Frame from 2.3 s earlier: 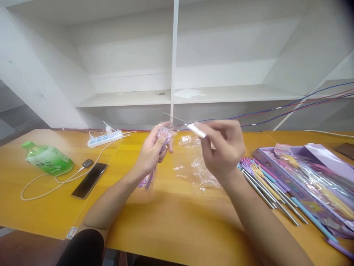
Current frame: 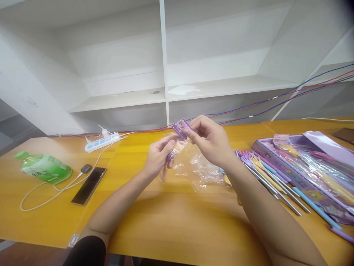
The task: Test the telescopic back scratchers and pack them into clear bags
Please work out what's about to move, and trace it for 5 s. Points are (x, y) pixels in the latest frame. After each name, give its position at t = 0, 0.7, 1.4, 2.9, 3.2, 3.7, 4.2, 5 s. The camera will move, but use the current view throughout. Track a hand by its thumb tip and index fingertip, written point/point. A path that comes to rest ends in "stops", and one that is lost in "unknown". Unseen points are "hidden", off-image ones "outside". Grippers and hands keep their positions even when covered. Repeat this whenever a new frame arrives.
small purple label card: (183, 129) (184, 127) (182, 138) (176, 136) (175, 137) (173, 141) (172, 139) (180, 137)
left hand: (177, 140)/(181, 136) (174, 138)/(179, 134) (177, 140)/(180, 140) (178, 139)/(177, 142) (178, 140)/(176, 140) (175, 139)/(174, 145) (175, 140)/(172, 140) (186, 149)/(180, 141)
right hand: (184, 130)/(191, 136) (183, 132)/(194, 137) (184, 140)/(189, 149) (185, 135)/(181, 133) (185, 136)/(181, 135) (184, 139)/(180, 139) (185, 139)/(182, 139) (191, 133)/(185, 133)

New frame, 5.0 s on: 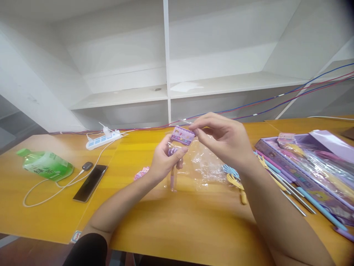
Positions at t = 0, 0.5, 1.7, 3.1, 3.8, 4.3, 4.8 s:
purple back scratcher in clear bag: (175, 158) (178, 157) (182, 159) (182, 162) (173, 156) (345, 124) (310, 164)
small purple label card: (183, 135) (185, 139) (189, 147) (189, 148) (175, 139) (342, 79) hidden
left hand: (189, 147)/(183, 139) (193, 153)/(187, 142) (195, 158)/(191, 145) (181, 147)/(185, 156) (172, 138)/(177, 142) (193, 160)/(201, 166) (203, 197)/(212, 208)
right hand: (194, 131)/(189, 130) (195, 131)/(192, 134) (193, 137)/(207, 137) (186, 151)/(193, 156) (164, 173)/(170, 176) (324, 130)/(332, 141) (296, 150)/(306, 160)

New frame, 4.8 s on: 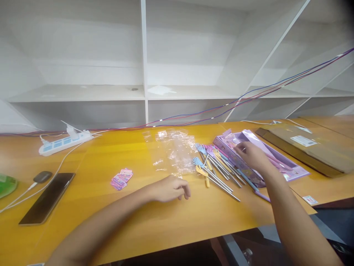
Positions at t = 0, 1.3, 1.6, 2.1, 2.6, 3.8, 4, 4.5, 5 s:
yellow-claw telescopic back scratcher: (215, 181) (212, 185) (219, 198) (210, 120) (250, 102) (232, 106) (207, 99) (204, 123) (202, 129)
yellow handle grip: (207, 181) (207, 181) (192, 168) (159, 139) (165, 145) (164, 139) (149, 130) (145, 132) (155, 137)
left hand: (180, 189)/(187, 197) (189, 207)/(192, 214) (198, 205)/(196, 211) (163, 138)/(159, 148) (166, 147)/(164, 152) (159, 143)/(164, 138) (145, 135)/(149, 130) (139, 137)/(144, 131) (149, 142)/(153, 137)
right hand: (236, 144)/(241, 150) (210, 188)/(216, 195) (216, 203)/(225, 213) (194, 123)/(189, 138) (219, 106)/(210, 119) (203, 112)/(188, 129) (219, 102)/(207, 90) (229, 109)/(218, 124) (220, 112)/(221, 127)

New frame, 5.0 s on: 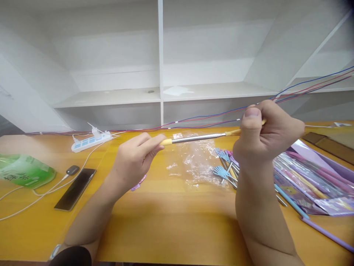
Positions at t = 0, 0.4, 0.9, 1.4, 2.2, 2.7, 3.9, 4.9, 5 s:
yellow-claw telescopic back scratcher: (222, 134) (218, 135) (207, 136) (199, 140) (182, 134) (178, 132) (180, 128) (245, 103) (251, 101)
yellow handle grip: (164, 143) (167, 143) (166, 141) (172, 145) (155, 137) (153, 134) (147, 133) (86, 115) (109, 118)
left hand: (161, 146)/(165, 140) (162, 147)/(167, 141) (160, 146)/(165, 141) (167, 148)/(171, 144) (157, 141)/(157, 137) (150, 136)/(156, 131) (150, 132)/(148, 131) (92, 119)/(88, 111) (112, 121)/(111, 114)
right hand: (249, 113)/(251, 132) (241, 114)/(243, 131) (223, 119)/(227, 133) (211, 123)/(217, 138) (186, 127)/(189, 130) (182, 133)/(185, 129) (191, 124)/(191, 127) unknown

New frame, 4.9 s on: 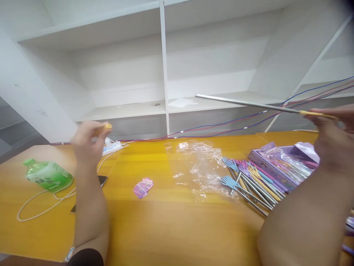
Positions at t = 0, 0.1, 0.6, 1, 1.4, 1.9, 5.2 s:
yellow-claw telescopic back scratcher: (245, 113) (251, 111) (204, 125) (202, 128) (179, 143) (180, 145) (192, 117)
yellow handle grip: (105, 128) (123, 129) (135, 135) (138, 139) (160, 147) (163, 148) (101, 131)
left hand: (110, 131)/(107, 125) (125, 133)/(125, 127) (138, 137)/(141, 131) (137, 140)/(143, 135) (160, 150)/(167, 147) (166, 149)/(166, 147) (116, 129)/(107, 133)

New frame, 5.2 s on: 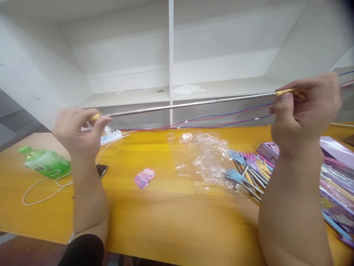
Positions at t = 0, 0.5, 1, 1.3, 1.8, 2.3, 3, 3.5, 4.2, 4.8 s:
yellow-claw telescopic back scratcher: (202, 103) (213, 101) (194, 110) (182, 118) (171, 135) (171, 134) (175, 141) (177, 138) (181, 125) (183, 115)
yellow handle grip: (94, 117) (100, 118) (112, 121) (131, 126) (141, 136) (138, 134) (143, 137) (140, 135) (112, 128) (112, 118)
left hand: (111, 116)/(101, 121) (115, 115)/(109, 121) (126, 121)/(120, 122) (149, 126)/(142, 126) (171, 137)/(163, 136) (168, 137)/(160, 134) (175, 142)/(170, 140) (170, 140)/(163, 135) (142, 128)/(138, 124) (124, 117)/(121, 117)

